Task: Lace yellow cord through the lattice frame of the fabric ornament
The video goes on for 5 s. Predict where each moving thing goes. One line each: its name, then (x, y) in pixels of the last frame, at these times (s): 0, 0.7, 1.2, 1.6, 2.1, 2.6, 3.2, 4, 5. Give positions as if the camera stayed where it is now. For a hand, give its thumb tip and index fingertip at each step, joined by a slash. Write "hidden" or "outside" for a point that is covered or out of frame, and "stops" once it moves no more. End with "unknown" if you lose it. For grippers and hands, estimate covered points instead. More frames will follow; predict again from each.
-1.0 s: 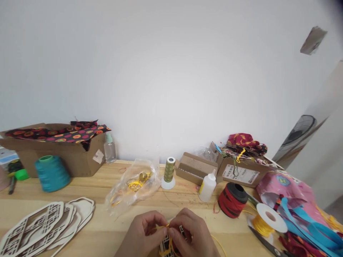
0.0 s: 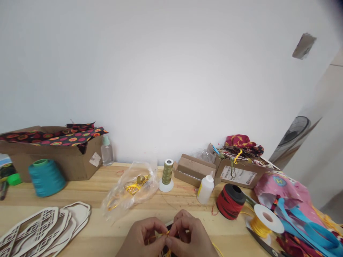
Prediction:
left hand: (167, 238)/(167, 236) (168, 230)/(166, 235) (168, 227)/(164, 230) (168, 230)/(165, 233) (168, 229)/(166, 233) (171, 233)/(170, 234) (171, 231)/(170, 236) stops
right hand: (168, 241)/(171, 242) (183, 240)/(182, 244) (202, 219)/(191, 233) (169, 244)/(166, 226) (172, 228)/(166, 237) (176, 221)/(173, 230) (185, 213)/(182, 223) (175, 228)/(174, 214) (173, 225)/(173, 236)

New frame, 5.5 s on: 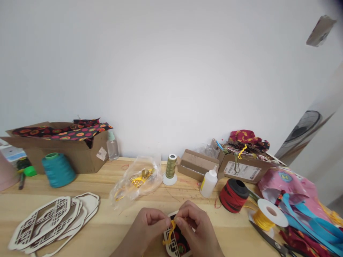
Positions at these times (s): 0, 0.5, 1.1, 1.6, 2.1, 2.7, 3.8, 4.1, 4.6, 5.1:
left hand: (173, 218)/(172, 229) (175, 222)/(175, 233) (175, 222)/(177, 226) (177, 224)/(176, 224) (178, 223)/(173, 227) (175, 222)/(175, 225) (175, 225)/(172, 225) (175, 219)/(172, 224) (171, 212)/(169, 215) (167, 218)/(170, 218)
right hand: (178, 217)/(177, 225) (178, 215)/(177, 225) (176, 217)/(174, 225) (176, 216)/(175, 223) (178, 214)/(176, 222) (178, 214)/(176, 223) (176, 215)/(175, 224) (177, 213)/(176, 221) (179, 209)/(177, 219) (181, 209)/(177, 218)

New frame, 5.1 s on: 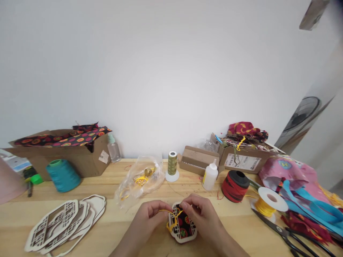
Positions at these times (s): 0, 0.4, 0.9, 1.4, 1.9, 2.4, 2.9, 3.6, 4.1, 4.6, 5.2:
wooden lattice ornament with patterned fabric: (182, 223) (183, 222) (183, 222) (183, 222) (179, 216) (178, 215) (180, 215) (189, 234) (187, 230) (187, 229) (196, 252)
length of yellow cord: (175, 216) (175, 222) (168, 211) (168, 214) (161, 201) (160, 201) (159, 196) (165, 202) (161, 202) (167, 208) (175, 229)
left hand: (171, 213)/(174, 212) (171, 219)/(174, 220) (167, 205)/(168, 213) (167, 209)/(168, 214) (161, 195)/(160, 202) (158, 195)/(158, 199) (156, 194)/(159, 191) (161, 197)/(162, 195) (160, 197)/(158, 198) (169, 211)/(172, 213) (177, 229)/(177, 233)
right hand: (183, 203)/(181, 212) (184, 201)/(186, 213) (187, 198)/(187, 208) (186, 200)/(184, 200) (190, 194)/(189, 202) (192, 191)/(191, 207) (200, 185)/(197, 198) (190, 211)/(189, 214) (187, 214)/(195, 218) (189, 209)/(197, 219) (193, 226)/(197, 233)

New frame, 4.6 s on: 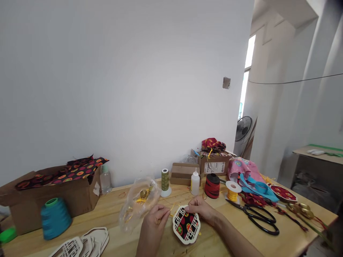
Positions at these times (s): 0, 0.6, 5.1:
wooden lattice ornament with patterned fabric: (186, 224) (195, 235) hidden
length of yellow cord: (169, 212) (179, 223) hidden
left hand: (172, 212)/(174, 213) (180, 220)/(180, 223) unknown
right hand: (185, 208)/(192, 215) (190, 217)/(194, 223) unknown

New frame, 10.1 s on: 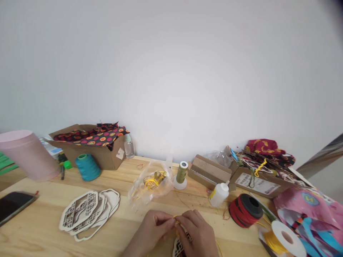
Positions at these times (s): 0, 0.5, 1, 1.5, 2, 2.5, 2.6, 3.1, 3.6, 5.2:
wooden lattice ornament with patterned fabric: (180, 248) (182, 248) (182, 248) (183, 246) (186, 242) (190, 247) (190, 247) (185, 249) (184, 249) (185, 245)
left hand: (177, 218)/(179, 231) (177, 220)/(178, 229) (176, 219)/(176, 219) (175, 221)/(176, 213) (176, 223)/(178, 222) (174, 219)/(175, 217) (173, 218)/(175, 216) (176, 220)/(177, 223) (179, 226)/(180, 230) (176, 218)/(175, 226)
right hand: (180, 224)/(174, 222) (180, 224)/(173, 223) (181, 223)/(173, 219) (182, 224)/(176, 224) (184, 224)/(184, 231) (272, 253)/outside (270, 239)/outside (182, 222)/(177, 224) (183, 222)/(177, 222) (200, 213)/(196, 216)

